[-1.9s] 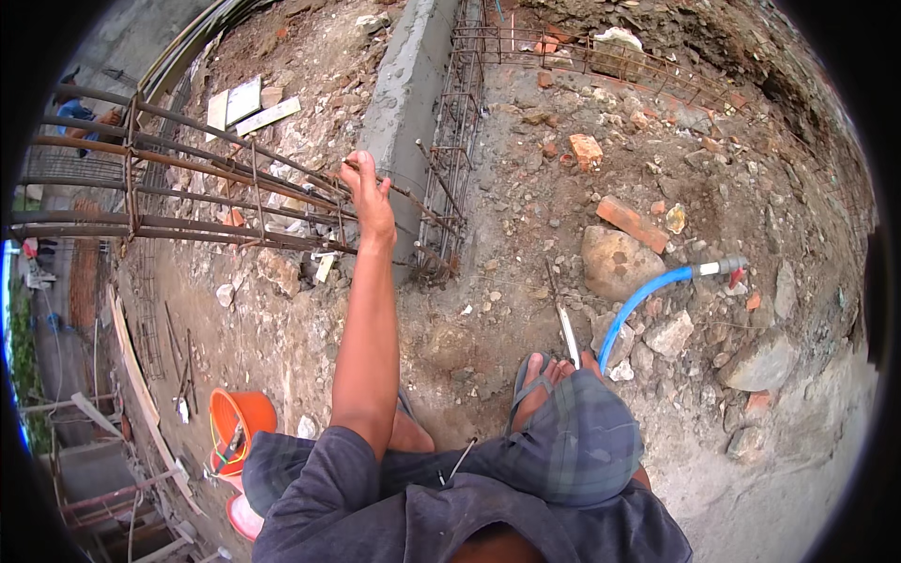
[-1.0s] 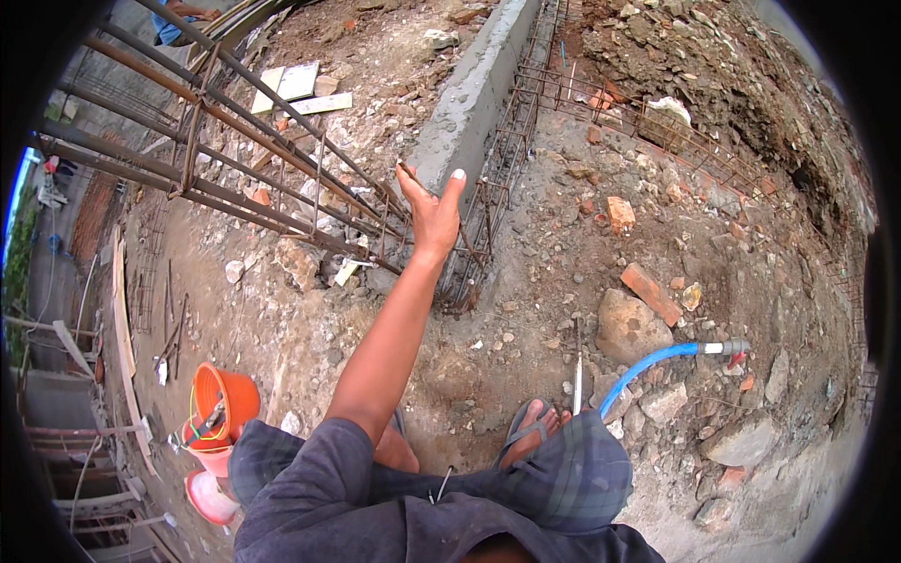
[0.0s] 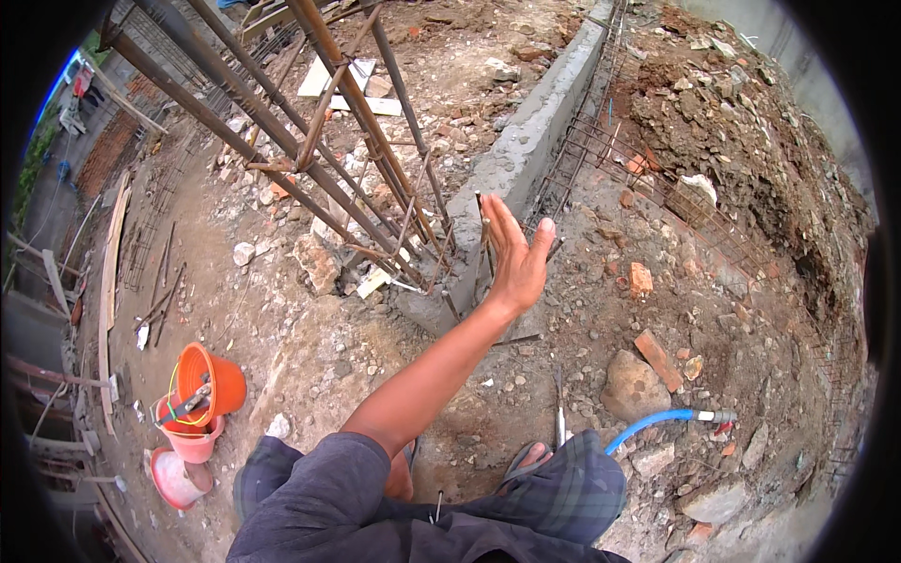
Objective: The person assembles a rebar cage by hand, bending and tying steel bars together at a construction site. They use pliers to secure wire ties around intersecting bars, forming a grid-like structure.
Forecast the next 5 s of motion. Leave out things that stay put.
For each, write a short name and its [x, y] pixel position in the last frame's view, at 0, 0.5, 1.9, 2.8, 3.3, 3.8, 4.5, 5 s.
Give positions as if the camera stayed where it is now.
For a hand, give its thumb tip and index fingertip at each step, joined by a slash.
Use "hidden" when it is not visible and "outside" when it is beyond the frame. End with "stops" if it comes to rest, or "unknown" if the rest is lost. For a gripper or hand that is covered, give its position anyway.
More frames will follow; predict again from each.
steel pipe rebar bending tool: [560, 418] hidden [518, 102] [449, 172] [449, 154] [522, 142] [534, 133] [526, 137]
thin rusty rebar rod: [487, 236] [479, 220] [484, 220] hidden hidden hidden hidden hidden
left hand: [546, 220]/[491, 197] [511, 201]/[467, 195] [530, 235]/[473, 199] [515, 236]/[471, 210] [500, 209]/[499, 211] [531, 184]/[522, 194] [546, 147]/[539, 143] [531, 132]/[523, 131]
right hand: [554, 456]/[562, 457] [565, 472]/[563, 469] outside/[509, 25] [451, 177]/[462, 185] [456, 126]/[472, 158] [518, 81]/[526, 107] [531, 95]/[535, 109] [513, 26]/[525, 24]

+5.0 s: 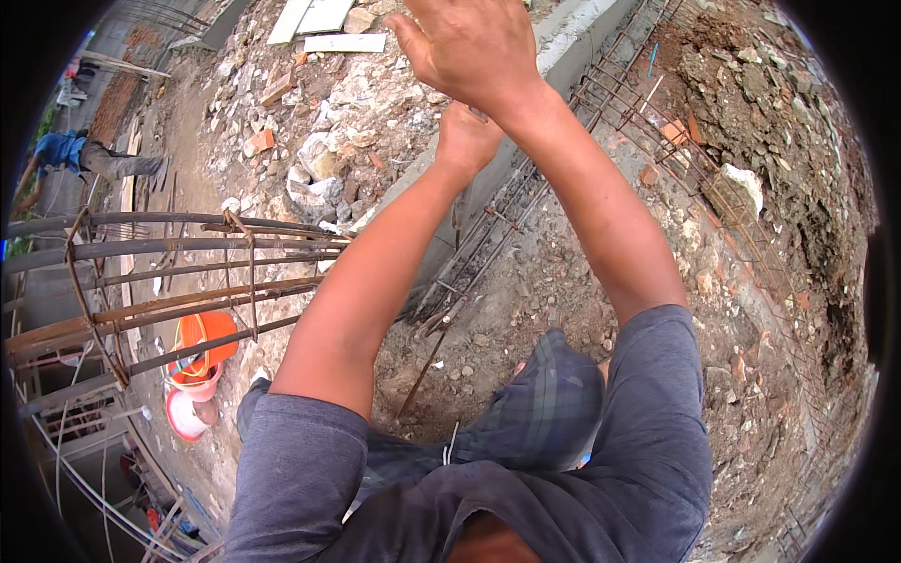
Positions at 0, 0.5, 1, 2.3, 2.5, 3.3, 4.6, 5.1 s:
steel pipe rebar bending tool: [479, 113] [461, 152] [479, 109] [497, 114] [461, 116] [493, 58] [519, 196] [513, 183]
thin rusty rebar rod: hidden [447, 242] hidden hidden hidden [449, 208] [402, 261] [404, 238]
left hand: [491, 103]/[484, 98] [438, 131]/[474, 171] [461, 121]/[482, 172] [484, 142]/[488, 178] [484, 118]/[478, 147] [436, 27]/[440, 35] [387, 238]/[411, 251] [400, 213]/[419, 231]
right hand: outside [424, 64]/[449, 64] [436, 47]/[473, 51] [462, 55]/[495, 52] [402, 50]/[398, 20] outside [530, 189]/[524, 182] [515, 172]/[515, 170]

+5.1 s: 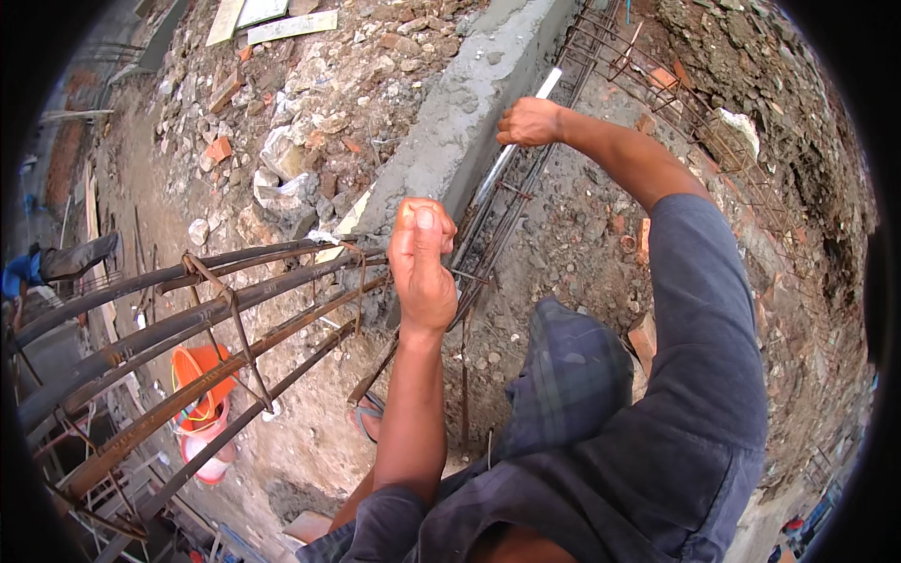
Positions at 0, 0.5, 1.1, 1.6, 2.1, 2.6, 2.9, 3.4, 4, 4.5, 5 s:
steel pipe rebar bending tool: [510, 149] [509, 155] [495, 185] [503, 201] [503, 177] [496, 180] [502, 175] [541, 117] [728, 202] outside [701, 184]
thin rusty rebar rod: [429, 242] [426, 255] [363, 379] [368, 336] [382, 341] [391, 325] [389, 326] [390, 348] hidden hidden hidden
thin rusty rebar rod: hidden hidden hidden hidden hidden hidden hidden hidden [474, 303] [487, 286] [484, 287]
left hand: [418, 211]/[441, 228] [414, 223]/[443, 243] [384, 435]/[321, 348] [381, 414]/[344, 331] [403, 302]/[335, 275] [421, 304]/[403, 289] [411, 318]/[387, 297] [405, 421]/[326, 395] [443, 297]/[502, 272] [467, 262]/[503, 261] [475, 266]/[509, 256]
right hand: [510, 137]/[509, 135] [508, 131]/[548, 111] [508, 158]/[550, 128] [525, 183]/[568, 152] [529, 161]/[560, 121] [523, 153]/[555, 115] [522, 145]/[551, 102] [590, 93]/[637, 65] [724, 216]/[675, 220] unknown

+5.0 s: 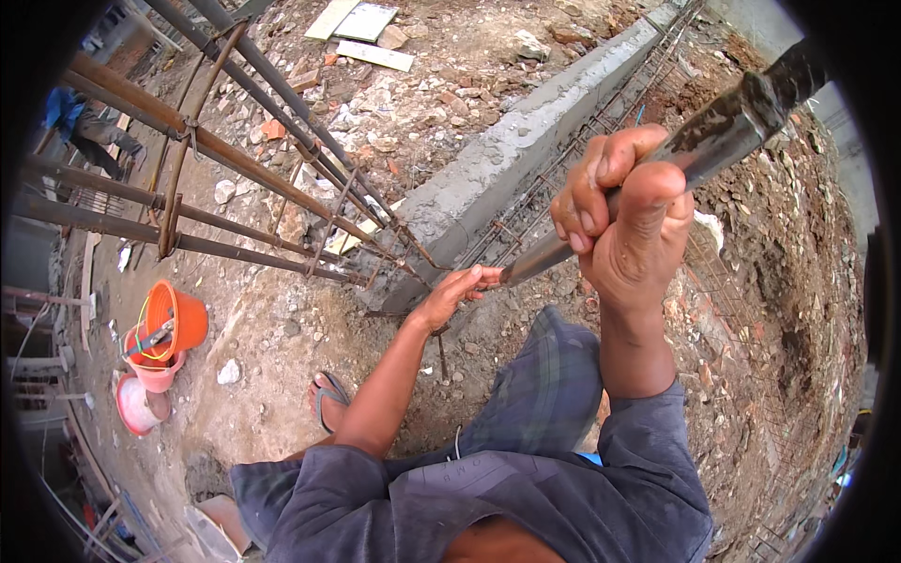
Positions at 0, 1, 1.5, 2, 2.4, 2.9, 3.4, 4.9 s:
steel pipe rebar bending tool: [633, 190] [533, 282] [509, 284] [558, 242] [567, 203] [565, 199] [532, 229] [556, 285]
thin rusty rebar rod: [479, 281] hidden hidden [455, 357] stops
left hand: [476, 264]/[499, 273] [495, 254]/[513, 274] [515, 265]/[500, 298] [535, 242]/[529, 274] [529, 232]/[528, 266] [525, 225]/[526, 264] [486, 235]/[503, 260] [511, 237]/[523, 237]
right hand: [658, 178]/[606, 164] [491, 281]/[504, 284] [526, 203]/[534, 209] [632, 111]/[629, 139] [629, 90]/[628, 110] [609, 96]/[611, 109] [547, 161]/[542, 180] [565, 295]/[577, 276]

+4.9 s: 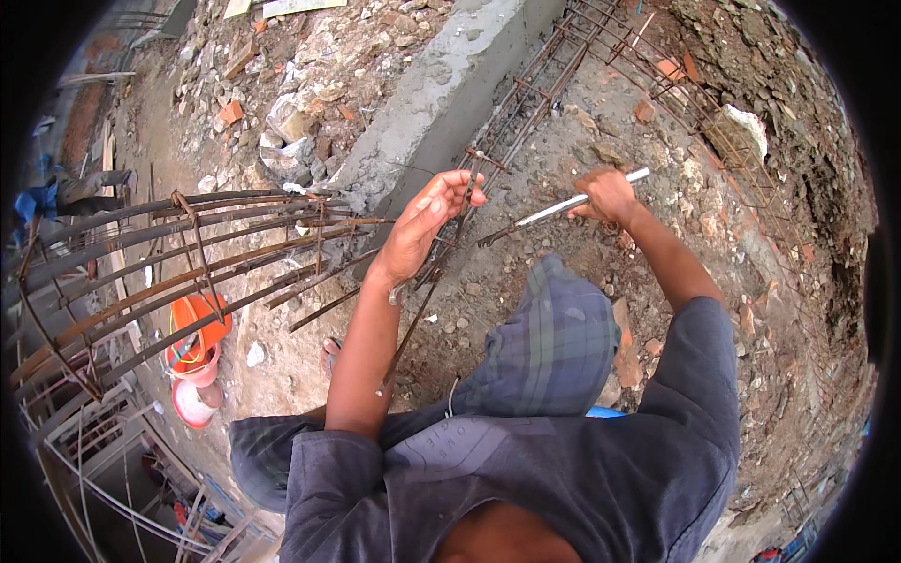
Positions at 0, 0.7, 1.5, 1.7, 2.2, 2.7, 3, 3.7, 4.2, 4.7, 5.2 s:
steel pipe rebar bending tool: [563, 205] [551, 184] [547, 167] [550, 171] [532, 181] [547, 178] [540, 189] [554, 174] [539, 155] [521, 152] [530, 153]
thin rusty rebar rod: [411, 331] [411, 331] [453, 222] [451, 239] [445, 265] [436, 270] [430, 281] [422, 264] [417, 258] [433, 237] [431, 260]
left hand: [440, 196]/[478, 177] [440, 199]/[480, 178] [442, 215]/[485, 199] [426, 230]/[481, 223] [375, 275]/[462, 265] [458, 313]/[467, 260] [442, 300]/[452, 286] [398, 244]/[442, 275] [397, 236]/[434, 264] [463, 209]/[437, 244] [470, 232]/[442, 269]
right hand: [575, 217]/[588, 192] [567, 187]/[565, 175] [563, 166]/[587, 136] [556, 156]/[594, 135] [545, 166]/[588, 139] [553, 164]/[598, 135] [551, 179]/[601, 147] [581, 91]/[592, 113] [568, 79]/[569, 95] [555, 66]/[547, 89] [566, 62]/[576, 93]

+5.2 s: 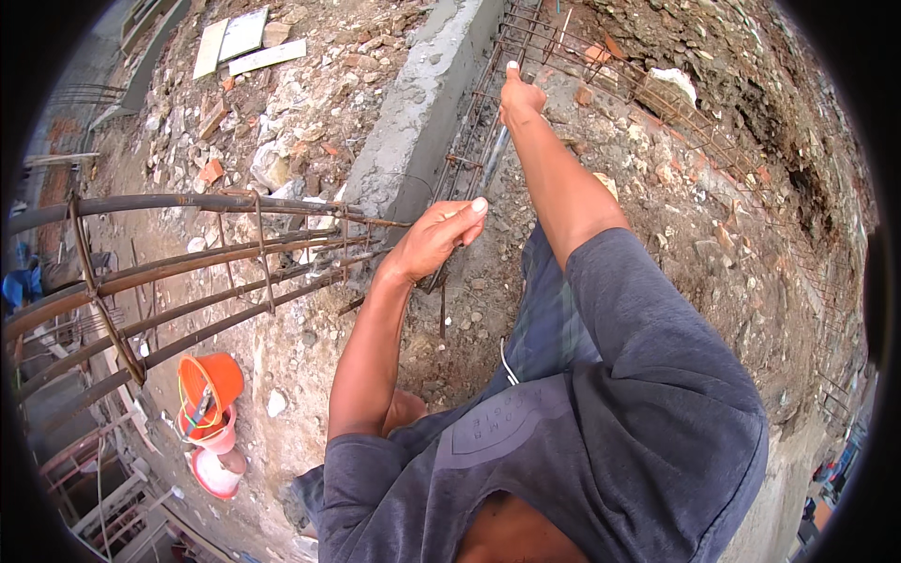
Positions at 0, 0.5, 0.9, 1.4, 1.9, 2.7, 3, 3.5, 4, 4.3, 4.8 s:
steel pipe rebar bending tool: [497, 152] [498, 157] [499, 148] [491, 148] [480, 151] [470, 175] [471, 171] [474, 167] [492, 150] [507, 160] [478, 118]
thin rusty rebar rod: [450, 236] [457, 262] [459, 242] [452, 233] [447, 251] [424, 232] [430, 239] [416, 263] [427, 284] [428, 284] [444, 229]
left hand: [481, 198]/[463, 239] [494, 234]/[462, 271] [488, 209]/[471, 251] [477, 197]/[470, 238] [443, 251]/[467, 230] [399, 191]/[428, 225] [401, 204]/[427, 238] [395, 246]/[420, 264] [456, 278]/[434, 279] [452, 282]/[452, 267] [451, 229]/[447, 214]
right hand: [510, 68]/[523, 93] [509, 68]/[517, 91] [506, 65]/[515, 89] [485, 63]/[500, 86] [466, 70]/[478, 88] [454, 87]/[471, 99] [457, 86]/[487, 90] [458, 68]/[466, 87] [492, 65]/[495, 86] [471, 65]/[486, 89] [435, 44]/[457, 68]

